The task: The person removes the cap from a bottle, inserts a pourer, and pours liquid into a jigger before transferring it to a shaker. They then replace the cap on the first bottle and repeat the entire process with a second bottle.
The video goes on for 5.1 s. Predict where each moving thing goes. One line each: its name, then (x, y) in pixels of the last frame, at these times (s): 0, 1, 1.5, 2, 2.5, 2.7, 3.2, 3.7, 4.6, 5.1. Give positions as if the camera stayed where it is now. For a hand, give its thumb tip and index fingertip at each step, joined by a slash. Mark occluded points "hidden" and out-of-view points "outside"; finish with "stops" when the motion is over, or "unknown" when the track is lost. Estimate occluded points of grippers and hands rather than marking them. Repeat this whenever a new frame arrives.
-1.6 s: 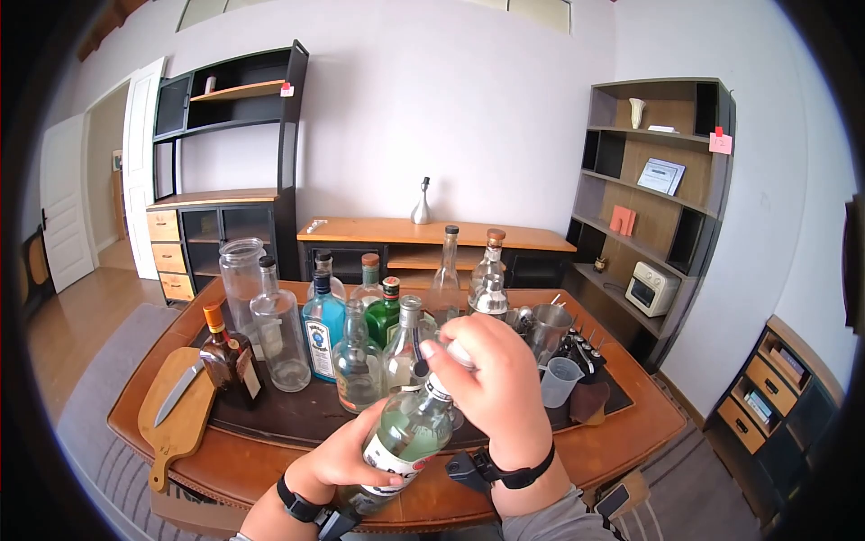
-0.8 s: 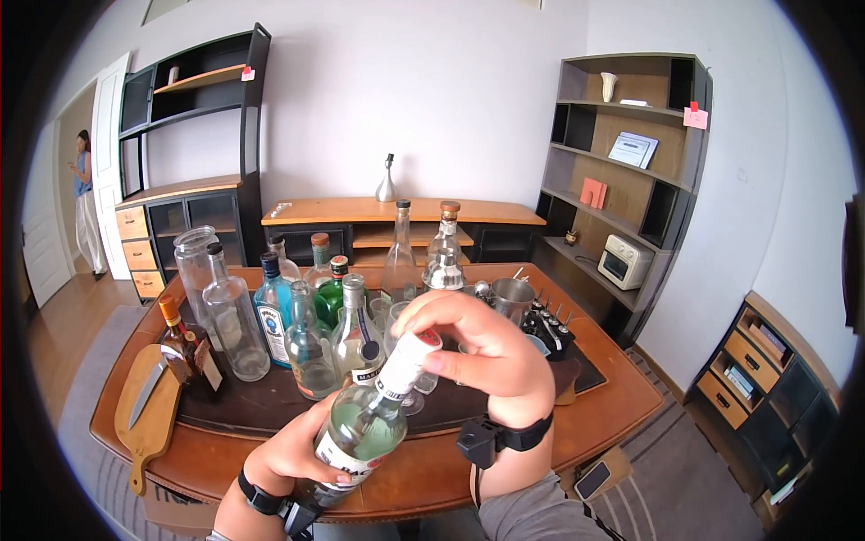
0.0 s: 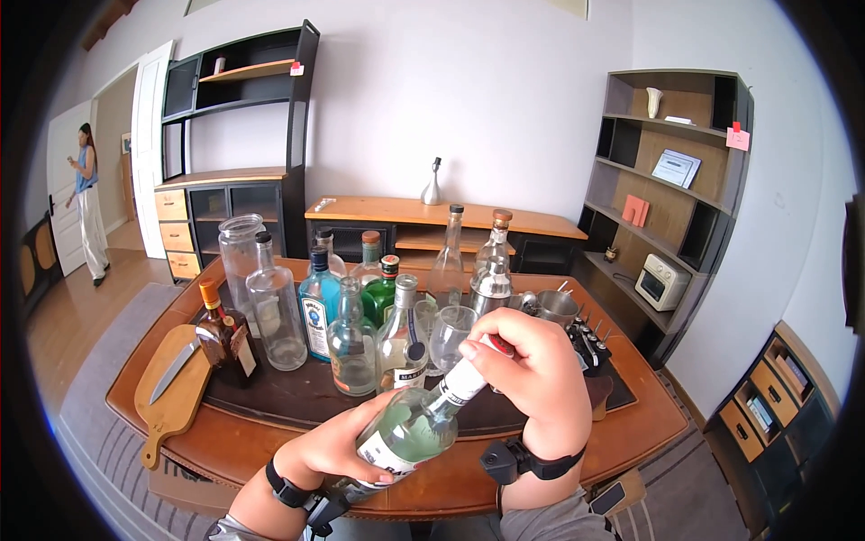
Bacardi rum bottle: (403, 438) (385, 415) (388, 397) (384, 394) (388, 393) (389, 393) (389, 393) (388, 395) (361, 369) (361, 369)
white and red bottle cap: (492, 350) (567, 328) (541, 378) (523, 408) (523, 408) (523, 408) (523, 408) (523, 408) hidden hidden
metal pourer with black stopper: hidden hidden hidden hidden (594, 349) (594, 347) (607, 336) (650, 328) (515, 393) (475, 420)
left hand: (394, 485)/(414, 393) (386, 466)/(387, 374) (393, 455)/(356, 357) (387, 447)/(353, 356) (389, 447)/(353, 358) unknown
right hand: (467, 357)/(469, 337) (557, 325)/(559, 323) (500, 418)/(517, 406) (578, 346)/(589, 346) (594, 347)/(604, 345) (593, 346)/(600, 347) (603, 333)/(610, 334) (651, 322)/(652, 319) (497, 422)/(486, 359) (469, 443)/(505, 338)

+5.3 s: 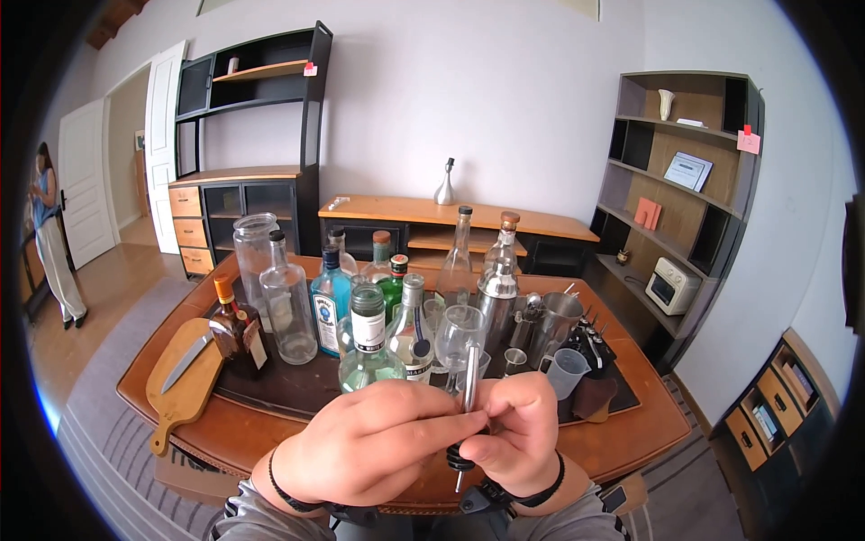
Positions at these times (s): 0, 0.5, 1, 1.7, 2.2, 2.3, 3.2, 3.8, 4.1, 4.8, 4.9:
Bacardi rum bottle: (369, 360) (369, 360) (369, 360) (369, 360) (369, 360) (369, 360) (369, 360) (369, 360) (369, 360) (355, 392) (352, 395)
metal pourer with black stopper: (466, 419) (455, 410) (456, 400) (458, 437) (445, 393) (458, 390) (458, 423) (436, 329) (388, 225) (367, 277) (363, 278)
left hand: (424, 441)/(480, 416) (425, 432)/(453, 403) (463, 464)/(455, 403) (452, 465)/(454, 437) (439, 408)/(428, 390) (453, 416)/(439, 382) (466, 472)/(449, 423) (400, 389)/(366, 336) (362, 341)/(310, 227) (389, 356)/(391, 334) (386, 356)/(391, 327)
right hand: (448, 453)/(480, 406) (459, 453)/(456, 401) (463, 439)/(467, 396) (459, 458)/(475, 435) (445, 457)/(447, 384) (444, 446)/(456, 370) (457, 458)/(457, 408) (441, 336)/(442, 304) (381, 206)/(378, 213) (356, 282)/(358, 292) (355, 285)/(356, 295)

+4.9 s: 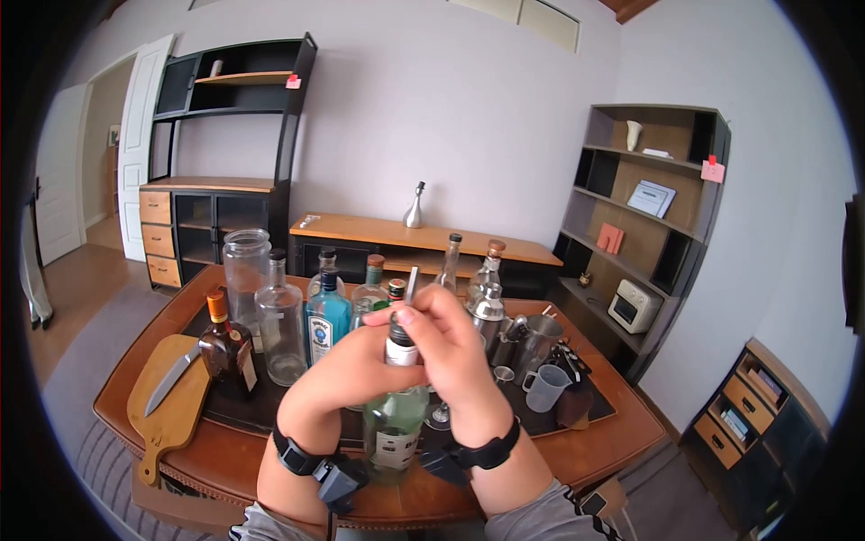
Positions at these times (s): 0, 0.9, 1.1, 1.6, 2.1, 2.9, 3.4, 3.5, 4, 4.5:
Bacardi rum bottle: (396, 413) (427, 404) (434, 406) (432, 419) (401, 414) (339, 434) (322, 426) (322, 421) (321, 393) (327, 383)
metal pourer with black stopper: (407, 303) (413, 302) (420, 301) (382, 312) (356, 293) (423, 408) (424, 413) (426, 412) (433, 412) (438, 410)
clear plastic jigger: hidden (472, 391) (472, 391) (482, 400) (504, 391) (490, 418) (478, 424) stops
left hand: (423, 375)/(421, 348) (438, 372)/(432, 357) (444, 372)/(437, 361) (417, 405)/(408, 366) (414, 442)/(343, 375) (314, 453)/(339, 417) (295, 443)/(336, 412) (292, 438)/(337, 410) (292, 408)/(346, 394) (298, 395)/(347, 388)
right hand: (403, 309)/(400, 318) (493, 383)/(493, 363) (474, 399)/(480, 380) (474, 401)/(486, 397) (498, 384)/(513, 388) (472, 427)/(486, 386) (463, 435)/(473, 391) stops

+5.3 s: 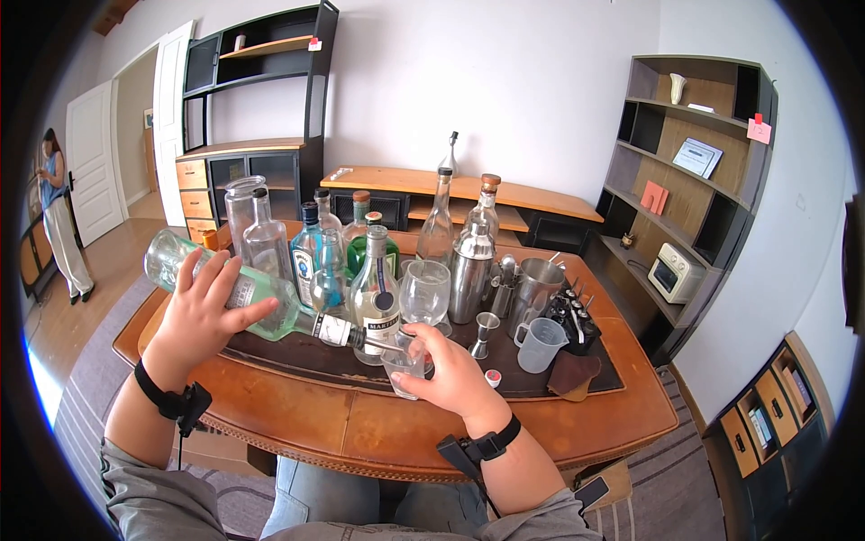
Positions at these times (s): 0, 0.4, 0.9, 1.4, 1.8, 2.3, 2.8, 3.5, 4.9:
Bacardi rum bottle: (241, 291) (251, 305) (283, 298) (269, 276) (277, 284) (282, 279) (284, 279) (285, 277) (286, 272)
metal pourer with black stopper: (370, 341) (374, 336) (358, 218) (245, 177) (267, 188) (276, 182) (284, 180) stops
clear plastic jigger: (404, 367) (409, 361) (425, 348) (429, 347) (479, 327) (590, 260) (568, 252) (491, 316) (443, 354)
left hand: (236, 304)/(273, 300) (236, 321)/(273, 298) (278, 347)/(260, 260) (290, 298)/(239, 252) (300, 307)/(251, 260) (302, 301)/(253, 258) stops
right hand: (395, 378)/(408, 330) (399, 371)/(415, 323) (415, 359)/(442, 310) (417, 355)/(446, 308) (484, 334)/(532, 301) (597, 241)/(605, 239) (573, 232)/(583, 232) (483, 317)/(511, 269) (458, 260)/(468, 216)

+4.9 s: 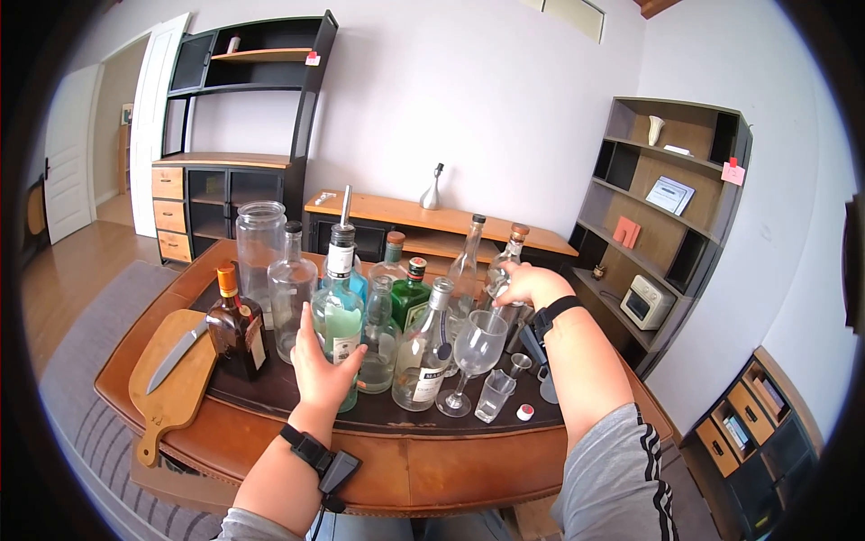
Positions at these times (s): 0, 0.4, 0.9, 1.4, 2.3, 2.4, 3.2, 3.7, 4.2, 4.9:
clear plastic jigger: (495, 396) (495, 396) (495, 396) (495, 396) (495, 396) (495, 396) (495, 396) (495, 396) (495, 396) (538, 380)
steel cocktail shaker cup: (501, 321) (499, 314) (524, 266) (420, 422) (425, 418) (423, 420) (437, 435) (421, 395) (415, 387) (435, 398)
steel shaker strainer lid: (507, 283) (502, 282) (550, 224) (466, 383) (458, 370) (463, 367) (592, 418) (579, 422) stops
left hand: (358, 353)/(302, 303) (356, 354)/(303, 304) (359, 351)/(300, 303) (425, 477)/(341, 403) (434, 459)/(393, 377) (434, 459)/(390, 379) (441, 454)/(411, 429) (430, 444)/(383, 376) (424, 435)/(378, 367) (432, 445)/(412, 374)
right hand: (499, 307)/(502, 264) (499, 310)/(501, 276) (551, 237)/(561, 202) (490, 460)/(486, 390) (458, 355)/(461, 334) (471, 340)/(469, 324) (595, 405)/(607, 399) (582, 413)/(600, 401) (488, 411)/(505, 395) (534, 399)/(541, 370)

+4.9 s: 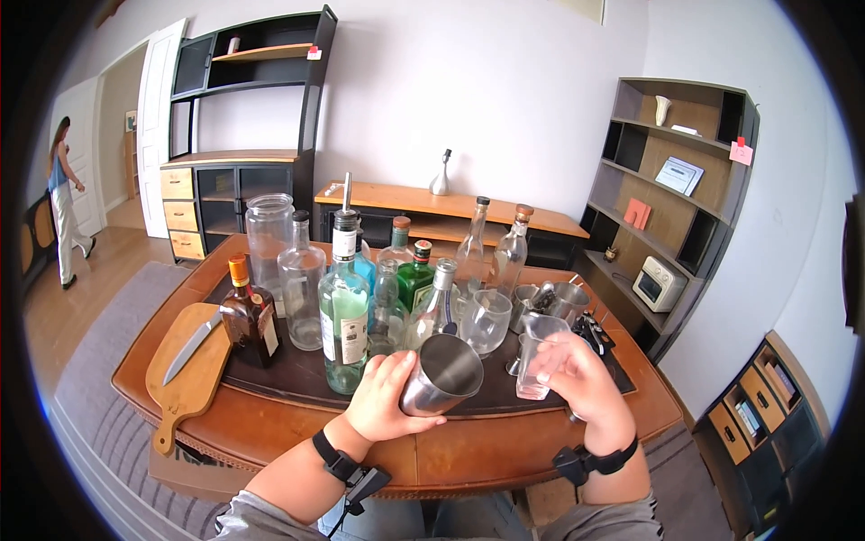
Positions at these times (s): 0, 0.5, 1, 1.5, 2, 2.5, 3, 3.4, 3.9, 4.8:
clear plastic jigger: (539, 357) (511, 376) (505, 355) (548, 339) (504, 377) (497, 372) (521, 361) stops
steel cocktail shaker cup: (441, 376) (444, 386) (446, 386) (418, 360) (416, 358) (418, 360) (423, 362) (457, 370) (571, 331) (540, 342)
left hand: (438, 423)/(415, 352) (438, 431)/(429, 359) (441, 428)/(432, 359) (430, 411)/(379, 326) (428, 407)/(376, 326) (428, 409)/(381, 330) (426, 411)/(381, 332) (435, 432)/(403, 343) (422, 406)/(404, 334) (357, 349)/(339, 325)
right hand: (536, 376)/(543, 346) (507, 384)/(522, 378) (503, 357)/(511, 350) (555, 347)/(547, 328) (499, 390)/(511, 374) (495, 385)/(511, 359) (440, 400)/(453, 325) (447, 393)/(472, 336) (568, 330)/(598, 302) (532, 338)/(553, 313)

